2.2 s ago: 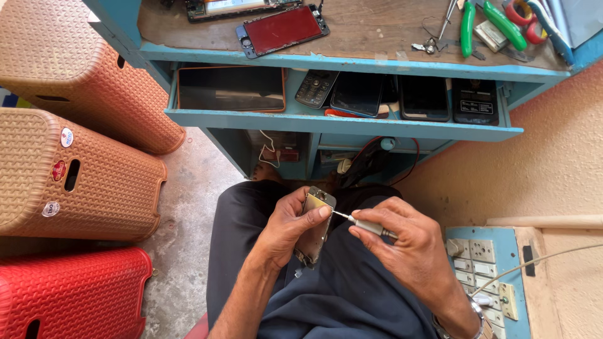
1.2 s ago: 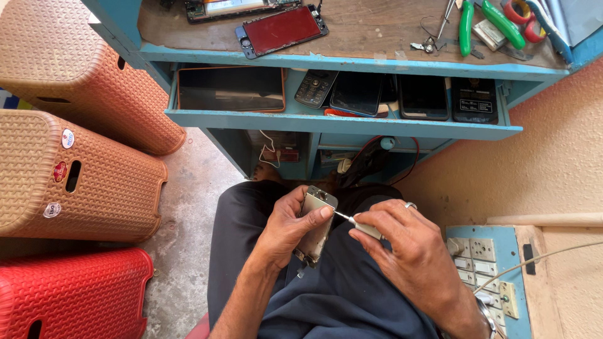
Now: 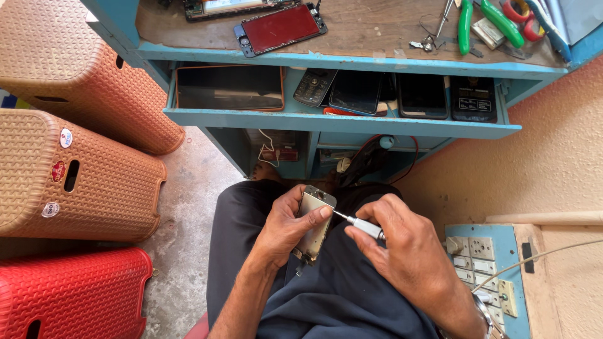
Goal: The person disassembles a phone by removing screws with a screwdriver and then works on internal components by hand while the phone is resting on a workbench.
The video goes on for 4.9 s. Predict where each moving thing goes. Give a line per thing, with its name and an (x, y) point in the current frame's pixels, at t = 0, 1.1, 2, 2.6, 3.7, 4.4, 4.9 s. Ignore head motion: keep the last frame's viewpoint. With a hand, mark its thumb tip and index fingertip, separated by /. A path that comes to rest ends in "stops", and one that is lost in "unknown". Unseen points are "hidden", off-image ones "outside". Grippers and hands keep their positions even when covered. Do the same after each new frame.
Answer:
phone screen assembly with metal backplate: (314, 225) (314, 226) (314, 232) (316, 215) (311, 207) stops
silver precision screwdriver: (367, 227) (366, 227) (384, 223) (449, 93) (378, 181) (356, 215) (358, 214)
left hand: (329, 208)/(324, 201) (329, 210)/(324, 202) (321, 207)/(324, 210) (321, 206)/(315, 174) (312, 196)/(322, 189) (311, 201)/(321, 195) (314, 200)/(324, 197)
right hand: (351, 232)/(363, 217) (349, 233)/(356, 208) (378, 219)/(384, 215) (441, 93)/(450, 84) (368, 188)/(372, 174) (344, 215)/(345, 204) (346, 215)/(348, 202)

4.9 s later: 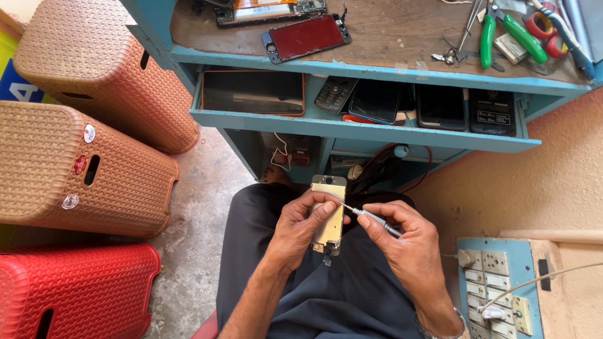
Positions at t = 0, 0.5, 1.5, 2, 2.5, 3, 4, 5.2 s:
silver precision screwdriver: (374, 220) (375, 220) (375, 222) (374, 221) (373, 221) (374, 222) (375, 223) (366, 252)
left hand: (331, 205)/(340, 202) (333, 205)/(340, 203) (333, 208)/(338, 205) (333, 208)/(339, 204) (331, 205)/(338, 203) (332, 205)/(337, 202) (332, 211)/(336, 200) (322, 225)/(331, 193)
right hand: (362, 221)/(365, 209) (363, 222)/(367, 208) (363, 224)/(366, 210) (363, 222)/(365, 211) (362, 223)/(365, 210) (360, 223)/(363, 212) (363, 223)/(366, 211) (354, 254)/(358, 241)

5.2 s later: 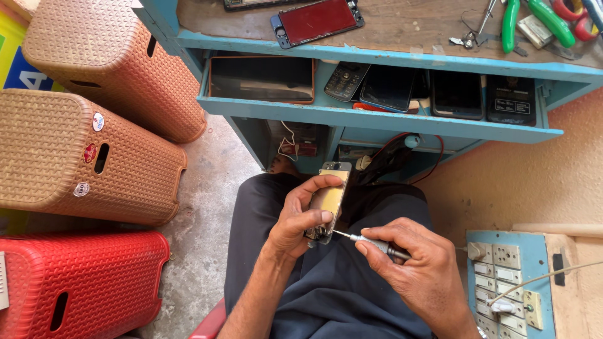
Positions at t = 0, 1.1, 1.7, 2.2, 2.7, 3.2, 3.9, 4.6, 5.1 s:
phone screen assembly with metal backplate: (328, 202) (326, 200) (326, 199) (327, 200) (339, 211) (368, 201) (406, 22) (408, 34) outside
silver precision screwdriver: (374, 245) (363, 242) (359, 242) (371, 245) (412, 206) (426, 193) (450, 168) (518, 66) (510, 42)
left hand: (329, 216)/(339, 184) (330, 218)/(342, 188) (328, 217)/(341, 188) (329, 219)/(342, 192) (333, 229)/(337, 179) (357, 221)/(348, 152) (396, 31)/outside (396, 33)/(387, 4) (424, 65)/(416, 58)
right hand: (362, 247)/(367, 233) (358, 240)/(362, 239) (359, 236)/(359, 239) (355, 251)/(357, 216) (393, 213)/(393, 204) (400, 192)/(400, 181) (435, 160)/(434, 150) (487, 66)/(488, 60) (485, 40)/(489, 37)

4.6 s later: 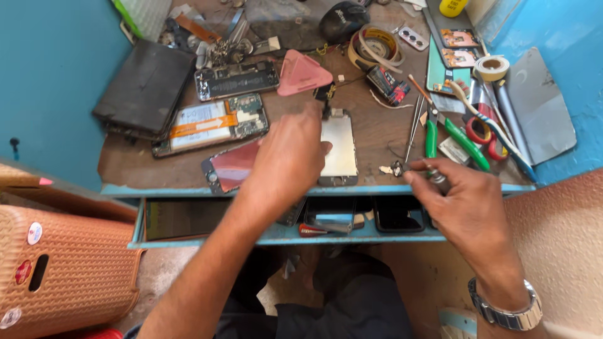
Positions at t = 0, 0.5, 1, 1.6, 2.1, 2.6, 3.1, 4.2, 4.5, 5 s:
phone screen assembly with metal backplate: (336, 147) (333, 121) stops
silver precision screwdriver: (436, 178) (429, 151) (433, 140) (421, 134) (371, 156) (367, 154) (365, 153) (364, 165) (372, 164) (369, 166)
small home button with flex cable: (398, 169) (398, 169) (400, 139) (361, 138) (342, 151) (338, 151) (336, 151) (336, 155) (336, 155) hidden
left hand: (326, 146)/(314, 121) (352, 180)/(345, 171) (376, 160)/(374, 147) (356, 144)/(354, 142) (333, 153)/(328, 154) (327, 152)/(323, 150) (320, 156)/(322, 148) (320, 161)/(324, 155) (318, 162)/(323, 156) (311, 172)/(335, 149)
right hand: (410, 177)/(412, 168) (407, 150)/(411, 143) (407, 144)/(410, 147) (390, 133)/(387, 133) (355, 162)/(349, 143) (350, 158)/(349, 143) (348, 161)/(344, 144) (348, 170)/(346, 152) (347, 170)/(346, 141) (349, 173)/(348, 149)

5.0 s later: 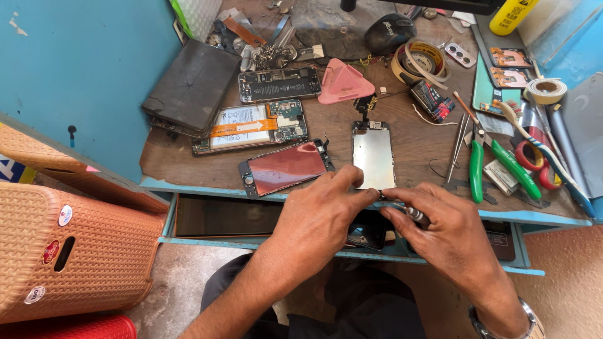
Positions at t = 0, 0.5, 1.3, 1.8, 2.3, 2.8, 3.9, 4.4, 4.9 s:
silver precision screwdriver: (411, 212) (485, 197) (456, 189) (425, 167) (402, 166) (399, 168) (432, 161) (474, 185) (462, 199)
small metal bracket: (429, 186) (429, 186) (426, 187) (392, 185) (374, 189) (374, 192) (380, 195) stops
left hand: (346, 212)/(375, 190) (350, 214)/(375, 193) (346, 210)/(372, 187) (347, 207)/(368, 184) (349, 206)/(367, 177) (350, 210)/(367, 183) (350, 214)/(370, 191) (348, 209)/(370, 186) (357, 202)/(375, 177)
right hand: (387, 216)/(388, 189) (455, 196)/(452, 186) (438, 196)/(441, 181) (394, 184)/(408, 192) (378, 190)/(381, 193) (380, 196)/(384, 191) (399, 181)/(411, 183) (468, 196)/(476, 160) (443, 201)/(447, 186)

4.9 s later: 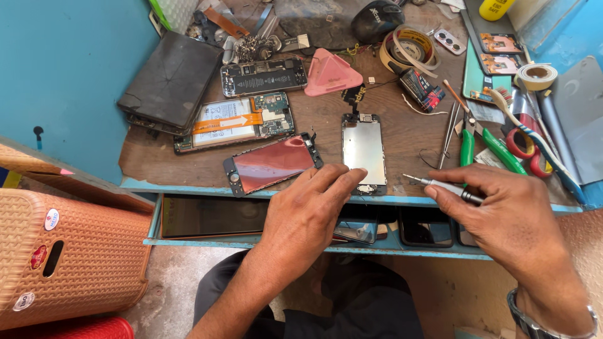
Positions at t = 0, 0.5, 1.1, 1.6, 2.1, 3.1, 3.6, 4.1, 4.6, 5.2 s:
silver precision screwdriver: (450, 189) (455, 188) (449, 190) (452, 188) (452, 187) (468, 179) (472, 177) (452, 189) stops
left hand: (344, 196)/(361, 170) (350, 203)/(359, 169) (400, 175)/(398, 164) (402, 168)/(397, 166) (408, 167)/(399, 166) (395, 149)/(389, 145) (380, 172)/(385, 166) (376, 168)/(384, 165) (380, 168)/(383, 159) (371, 170)/(374, 165)
right hand: (432, 192)/(436, 176) (439, 191)/(441, 176) (432, 193)/(434, 173) (437, 191)/(437, 172) (436, 190)/(435, 172) (452, 184)/(465, 165) (470, 185)/(480, 166) (449, 197)/(462, 178) (446, 194)/(459, 174) (439, 196)/(452, 177)

